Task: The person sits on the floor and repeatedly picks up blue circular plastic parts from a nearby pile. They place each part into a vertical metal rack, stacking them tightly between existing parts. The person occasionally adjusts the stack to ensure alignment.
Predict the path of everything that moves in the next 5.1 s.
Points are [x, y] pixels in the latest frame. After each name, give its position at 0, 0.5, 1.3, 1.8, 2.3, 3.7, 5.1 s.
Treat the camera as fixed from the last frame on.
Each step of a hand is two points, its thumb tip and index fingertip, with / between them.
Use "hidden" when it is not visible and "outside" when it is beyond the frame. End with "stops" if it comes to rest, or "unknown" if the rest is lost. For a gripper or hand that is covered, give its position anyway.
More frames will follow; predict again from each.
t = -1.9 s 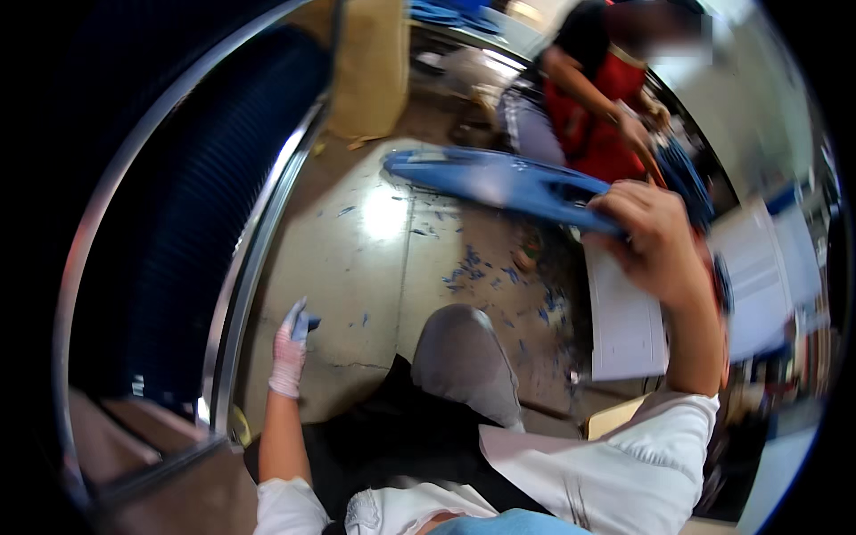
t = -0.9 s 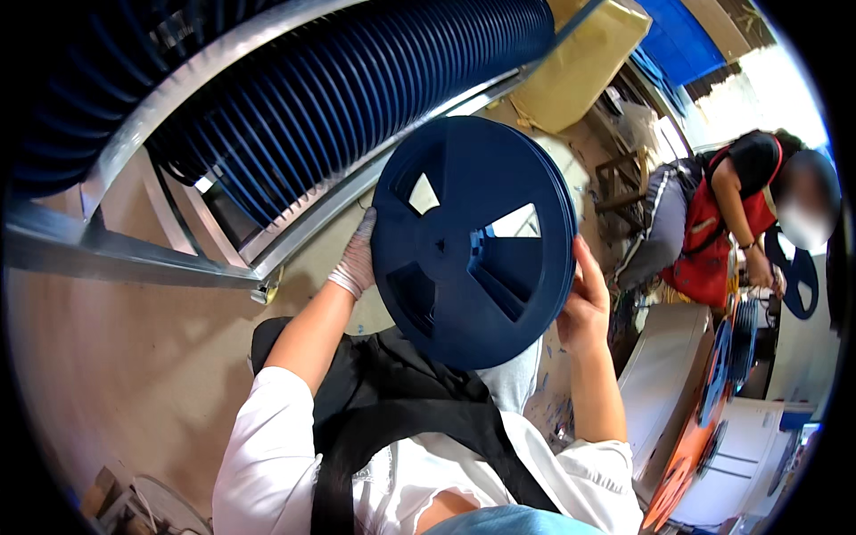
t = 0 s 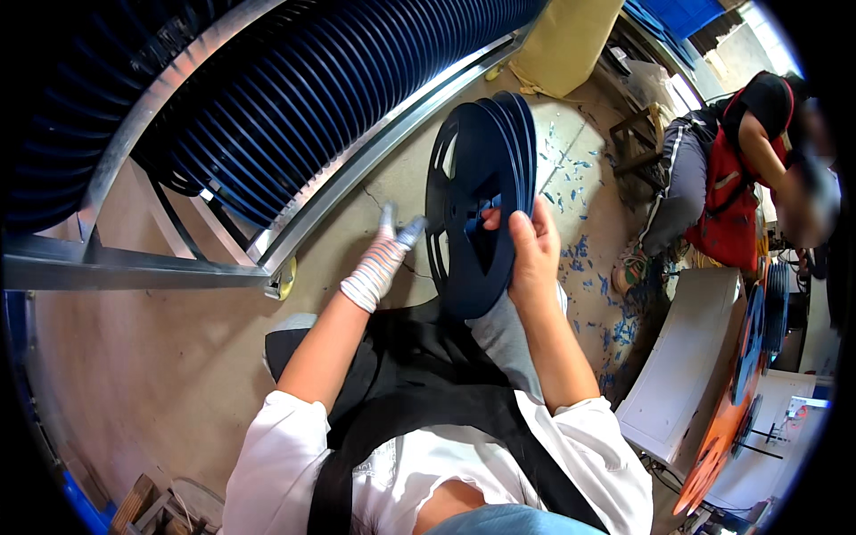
blue plastic reel: [506, 201] [420, 201] [685, 158] [297, 229] [189, 227] [175, 199] [175, 199]
blue plastic reel: [487, 205] [403, 206] [442, 263] [449, 300] [471, 269] [449, 221] [242, 219]
blue plastic reel: [468, 210] [380, 213] [448, 270] [459, 307] [477, 277] [449, 223] [482, 276]
left hand: [423, 222]/[384, 203] [412, 238]/[432, 224] [439, 292]/[422, 230] [422, 243]/[452, 239] [470, 278]/[463, 260] [464, 257]/[410, 206] [478, 301]/[469, 254]
right hand: [508, 214]/[510, 185] [376, 311]/[391, 252] [738, 289]/[730, 273] [534, 241]/[488, 252] [265, 227]/[260, 222] [526, 266]/[488, 256] [325, 242]/[311, 246]

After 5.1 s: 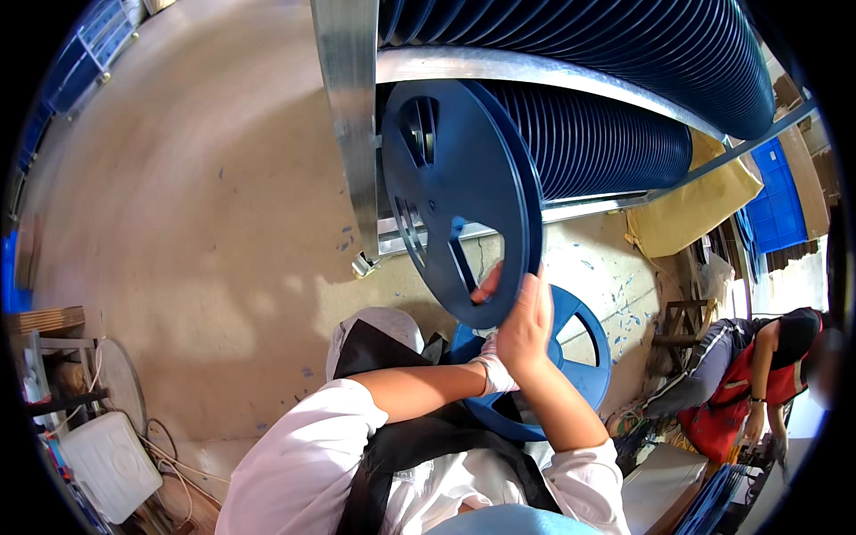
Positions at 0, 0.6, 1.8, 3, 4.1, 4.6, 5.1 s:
blue plastic reel: [461, 203] [412, 150] hidden [428, 144] stops
blue plastic reel: [542, 361] [537, 363] [426, 289] [401, 187] [390, 151] [396, 154] [433, 183]
left hand: [528, 378]/[541, 339] [516, 374]/[538, 337] [475, 336]/[468, 285] [386, 227]/[406, 223] [392, 201]/[392, 194] [391, 208]/[397, 194] [425, 283]/[407, 242]
right hand: [529, 273]/[499, 265] [414, 172]/[426, 150] [534, 292]/[532, 277] [392, 237]/[408, 217] [424, 246]/[443, 213] [401, 191]/[408, 166] [465, 220]/[475, 220]

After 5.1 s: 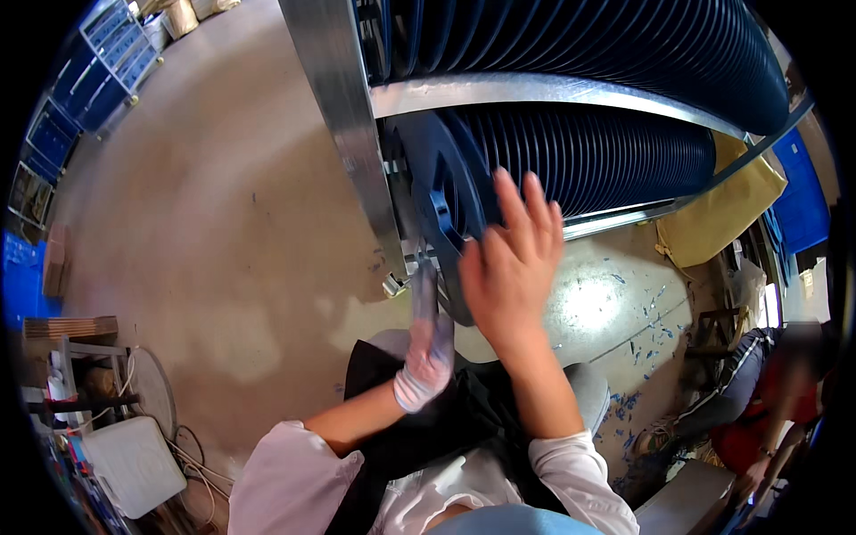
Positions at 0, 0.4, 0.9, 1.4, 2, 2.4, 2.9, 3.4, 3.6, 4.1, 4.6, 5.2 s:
blue plastic reel: [448, 207] [589, 302] [540, 327] [475, 340] [504, 323] [509, 288] [440, 204] [428, 171] [422, 172] [416, 171] [426, 170] [379, 207]
left hand: [445, 304]/[428, 264] [440, 313]/[428, 274] [532, 364]/[529, 294] [525, 367]/[511, 322] [527, 357]/[465, 286] [505, 351]/[453, 294] [446, 260]/[452, 244] [412, 221]/[432, 210] [414, 229]/[431, 212] [409, 224]/[424, 212] [415, 231]/[412, 230] [487, 347]/[508, 326]
right hand: [481, 243]/[491, 243] [681, 355]/[674, 343] [562, 354]/[555, 359] [538, 347]/[544, 326] [572, 444]/[536, 407] [606, 363]/[569, 337] [464, 275]/[467, 250] [442, 203]/[450, 173] [443, 207]/[452, 176] [421, 207]/[439, 170] [459, 261]/[473, 226] [556, 302]/[571, 288]

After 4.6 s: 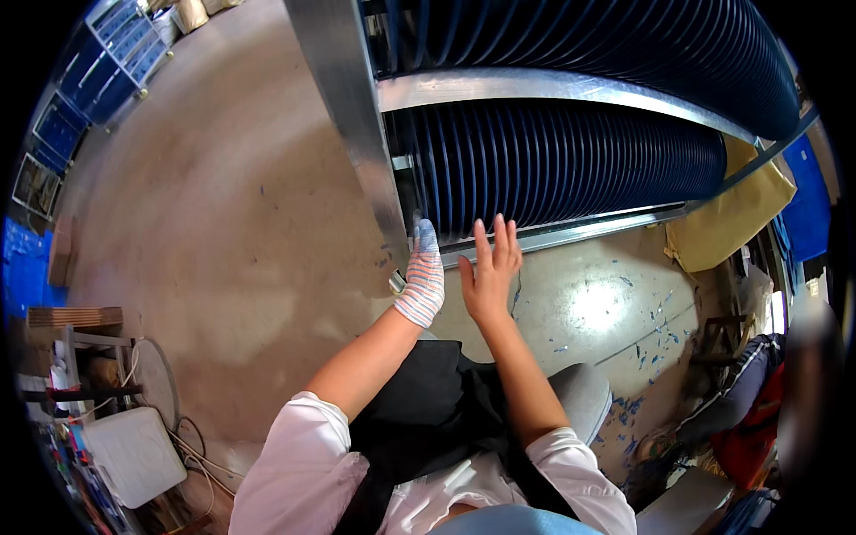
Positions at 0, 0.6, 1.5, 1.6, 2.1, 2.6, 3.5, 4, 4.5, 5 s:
blue plastic reel: [428, 167] [380, 204] hidden hidden hidden hidden hidden hidden hidden hidden
blue plastic reel: hidden [748, 489] [727, 530] [726, 533] [759, 444] [599, 351] [609, 301] [622, 295] [626, 292] [641, 302]
blue plastic reel: hidden [742, 490] [721, 529] [720, 532] [752, 448] [596, 363] [606, 306] [618, 299] [623, 296] [637, 306]
left hand: [417, 229]/[414, 228] [490, 345]/[511, 324] [469, 320]/[479, 315] [473, 324]/[483, 319] [514, 322]/[520, 314] [553, 294]/[554, 292] [545, 248]/[525, 207] [495, 211]/[502, 198] [561, 259]/[564, 222] [598, 217]/[592, 223]
right hand: [462, 259]/[476, 223] [559, 300]/[575, 286] outside outside [721, 493]/[731, 504] [632, 453]/[665, 382] [692, 340]/[666, 329] [694, 354]/[672, 342] stops

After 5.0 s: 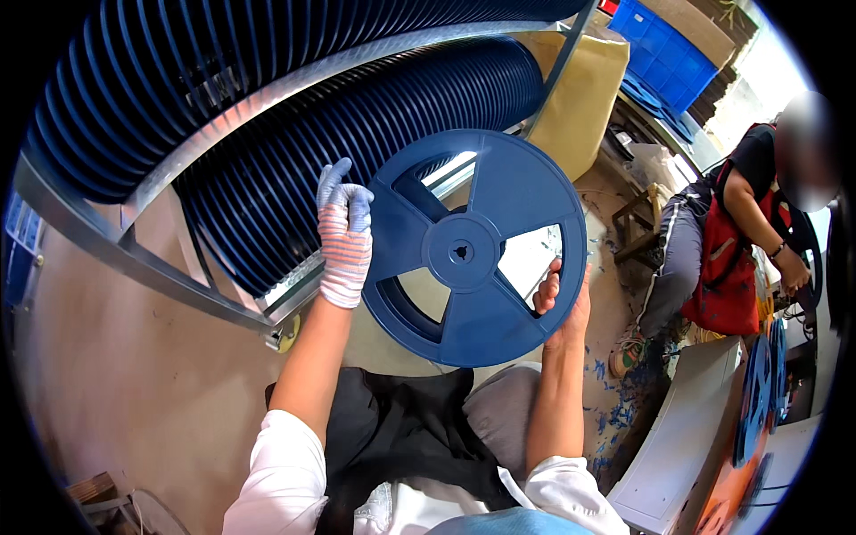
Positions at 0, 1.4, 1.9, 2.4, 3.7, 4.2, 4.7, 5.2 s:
blue plastic reel: [468, 249] [479, 233] [363, 264] [316, 300] [231, 302] [224, 258] stops
blue plastic reel: [469, 254] [479, 240] [470, 247] [497, 239] [460, 241] [462, 246] stops
left hand: [376, 195]/[378, 204] [358, 245]/[341, 224] [401, 287]/[404, 263] [293, 322]/[352, 293] [234, 307]/[251, 313] [252, 297]/[232, 273] [244, 329]/[220, 302] [254, 308]/[214, 289]
right hand: [591, 264]/[554, 264] [596, 265]/[561, 257] [532, 305]/[490, 286] [581, 258]/[542, 246] [539, 240]/[506, 234] [535, 239]/[505, 236] [532, 239]/[502, 238] unknown

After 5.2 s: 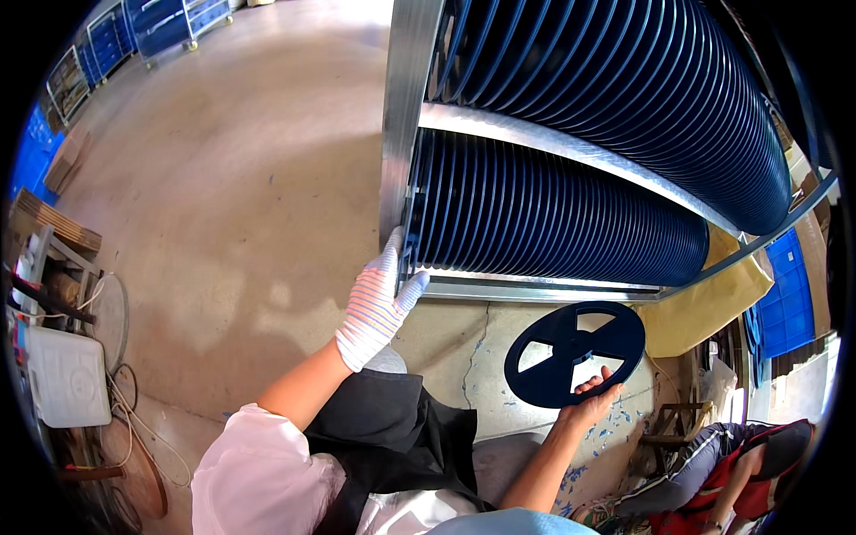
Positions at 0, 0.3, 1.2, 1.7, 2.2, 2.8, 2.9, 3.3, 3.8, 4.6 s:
blue plastic reel: [574, 354] [574, 355] [577, 355] [598, 350] [530, 289] [512, 279] [517, 286] [500, 276] [429, 256] [437, 214]
left hand: [423, 273]/[397, 226] [404, 283]/[388, 242] [414, 294]/[399, 252] [434, 295]/[401, 248] [406, 273]/[409, 252] [397, 260]/[408, 250] [393, 258]/[404, 253] [386, 259]/[398, 255] [347, 253]/[358, 246] [412, 212]/[417, 197]

